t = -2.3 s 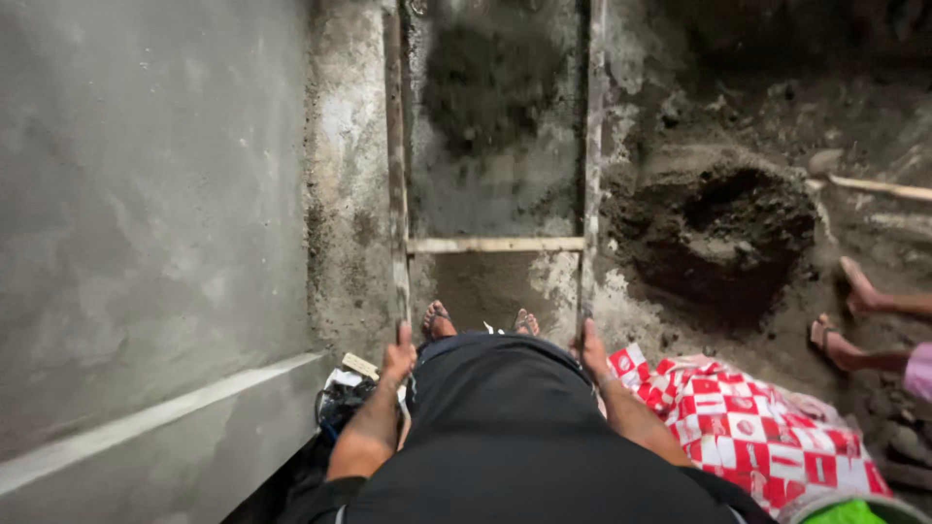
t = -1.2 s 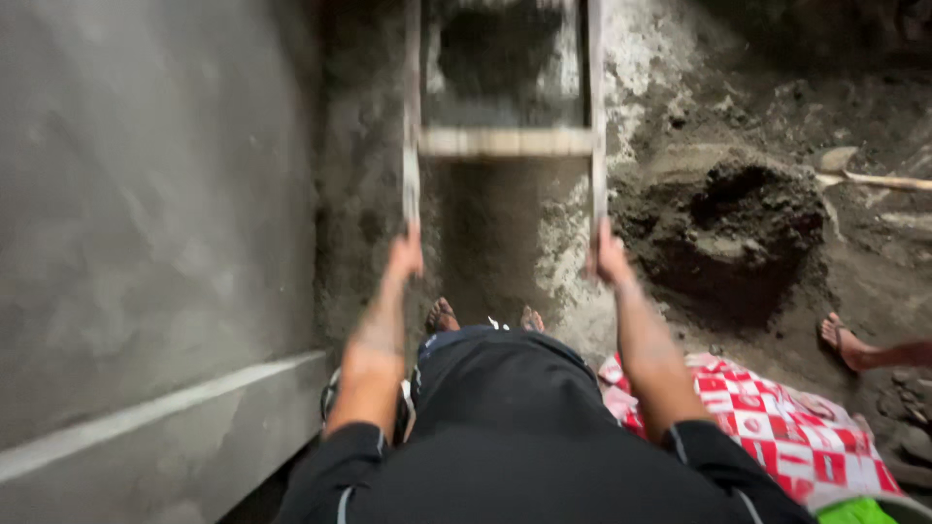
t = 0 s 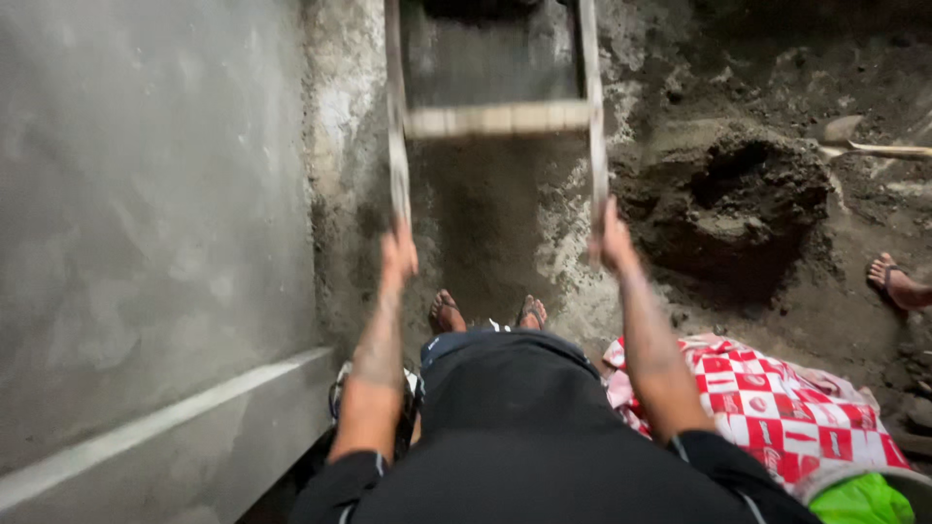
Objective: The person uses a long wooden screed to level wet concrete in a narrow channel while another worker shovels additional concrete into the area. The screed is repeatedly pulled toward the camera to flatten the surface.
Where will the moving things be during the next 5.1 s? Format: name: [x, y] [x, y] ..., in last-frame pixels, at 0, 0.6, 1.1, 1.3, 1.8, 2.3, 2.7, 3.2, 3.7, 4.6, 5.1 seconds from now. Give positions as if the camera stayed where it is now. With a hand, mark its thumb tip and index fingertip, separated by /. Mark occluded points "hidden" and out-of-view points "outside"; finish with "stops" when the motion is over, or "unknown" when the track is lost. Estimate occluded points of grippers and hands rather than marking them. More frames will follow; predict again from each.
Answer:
wooden-framed mesh sand sieve: [494, 51] [497, 45] [502, 104] [500, 102] [495, 49] [495, 47] [498, 58] [498, 54] [495, 96] [495, 101] [492, 25]
left hand: [402, 219]/[410, 245] [413, 207]/[421, 236] [420, 307]/[432, 333] [421, 301]/[432, 320] [403, 220]/[414, 255] [414, 235]/[424, 274] [410, 239]/[417, 267] [411, 229]/[421, 261] [419, 305]/[414, 309] [412, 311]/[424, 352] [396, 168]/[406, 203]
right hand: [608, 200]/[594, 229] [599, 191]/[597, 216] [604, 302]/[589, 328] [600, 292]/[580, 324] [603, 199]/[593, 229] [600, 222]/[585, 257] [605, 221]/[593, 246] [595, 215]/[585, 246] [592, 293]/[581, 306] [592, 304]/[580, 324] [607, 150]/[597, 179]

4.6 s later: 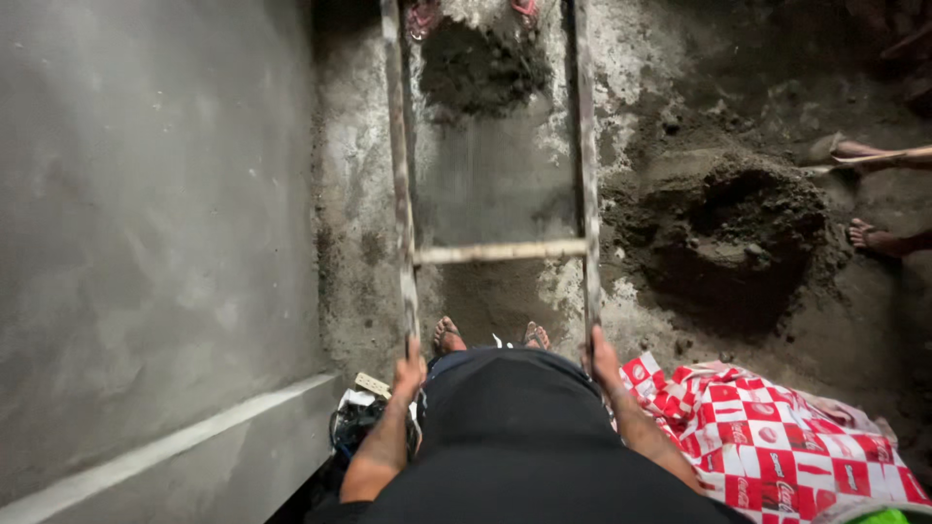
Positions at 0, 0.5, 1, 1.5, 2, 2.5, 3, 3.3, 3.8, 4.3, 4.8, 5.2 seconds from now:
wooden-framed mesh sand sieve: [494, 127] [489, 57] [495, 128] [487, 43] [491, 110] [487, 85] [490, 70] [486, 47] [491, 94] [485, 98] [485, 74] [484, 89]
left hand: [415, 332]/[427, 372] [398, 191]/[408, 225] [420, 333]/[431, 364] [393, 173]/[408, 209] [414, 306]/[419, 335] [414, 278]/[411, 277] [410, 233]/[418, 244] [398, 215]/[409, 246] [412, 282]/[420, 302] [400, 278]/[408, 303] [406, 235]/[409, 261] [409, 279]/[418, 302]
right hand: [594, 322]/[584, 343] [603, 171]/[595, 199] [599, 326]/[584, 350] [621, 144]/[599, 182] [592, 300]/[580, 321] [599, 242]/[598, 246] [594, 213]/[591, 228] [608, 185]/[590, 217] [590, 269]/[589, 288] [592, 263]/[582, 280] [591, 219]/[583, 252] [597, 259]/[585, 277]

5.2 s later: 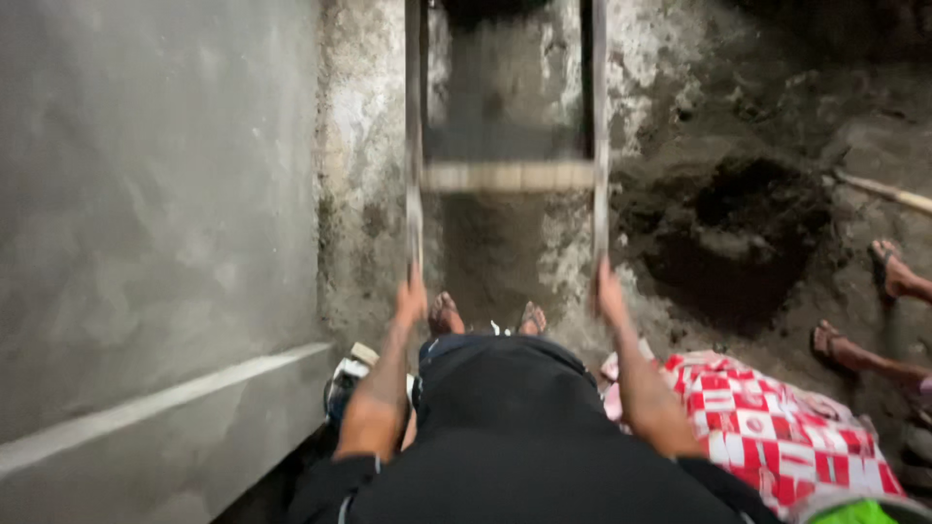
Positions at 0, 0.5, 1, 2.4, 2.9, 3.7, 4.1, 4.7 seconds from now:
wooden-framed mesh sand sieve: [507, 82] [511, 57] [510, 116] [513, 28] [507, 130] [510, 117] [511, 49] [508, 120]
left hand: [418, 267]/[426, 291] [418, 217]/[419, 241] [422, 317]/[427, 355] [409, 164]/[417, 200] [423, 336]/[425, 348] [423, 327]/[422, 317] [418, 205]/[422, 242] [424, 323]/[427, 354]
right hand: [607, 260]/[593, 276] [607, 210]/[600, 233] [598, 320]/[584, 343] [614, 156]/[603, 191] [592, 335]/[576, 360] [597, 316]/[583, 333] [598, 206]/[594, 231] [592, 335]/[587, 342]

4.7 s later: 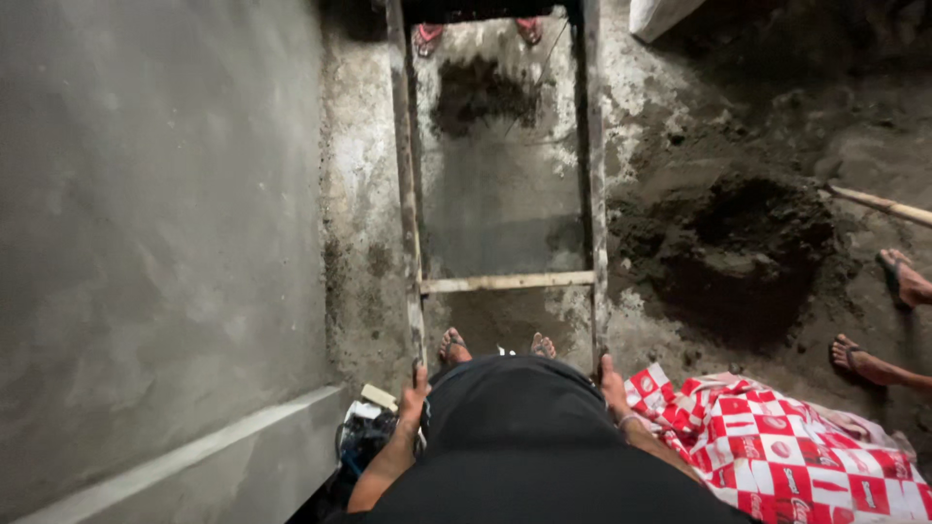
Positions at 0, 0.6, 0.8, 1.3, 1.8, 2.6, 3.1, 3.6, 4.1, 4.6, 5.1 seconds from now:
wooden-framed mesh sand sieve: [499, 150] [492, 72] [499, 140] [500, 66] [493, 156] [456, 98] [436, 112] [766, 130] [531, 120] [548, 124] [576, 132]
left hand: [427, 355]/[432, 387] [409, 248]/[419, 277] [422, 347]/[432, 364] [414, 210]/[421, 243] [418, 354]/[429, 387] [363, 265]/[367, 293] [344, 303]/[353, 327] [644, 371]/[636, 399] [425, 329]/[444, 328] [453, 322]/[483, 315] [496, 327]/[491, 337]
right hand: [599, 358]/[595, 365] [601, 229]/[590, 260] [598, 331]/[588, 359] [604, 194]/[601, 220] [593, 352]/[579, 375] [528, 291]/[531, 294] [513, 313]/[518, 315] outside [618, 325]/[625, 328] [631, 319]/[636, 327] [640, 333]/[643, 346]

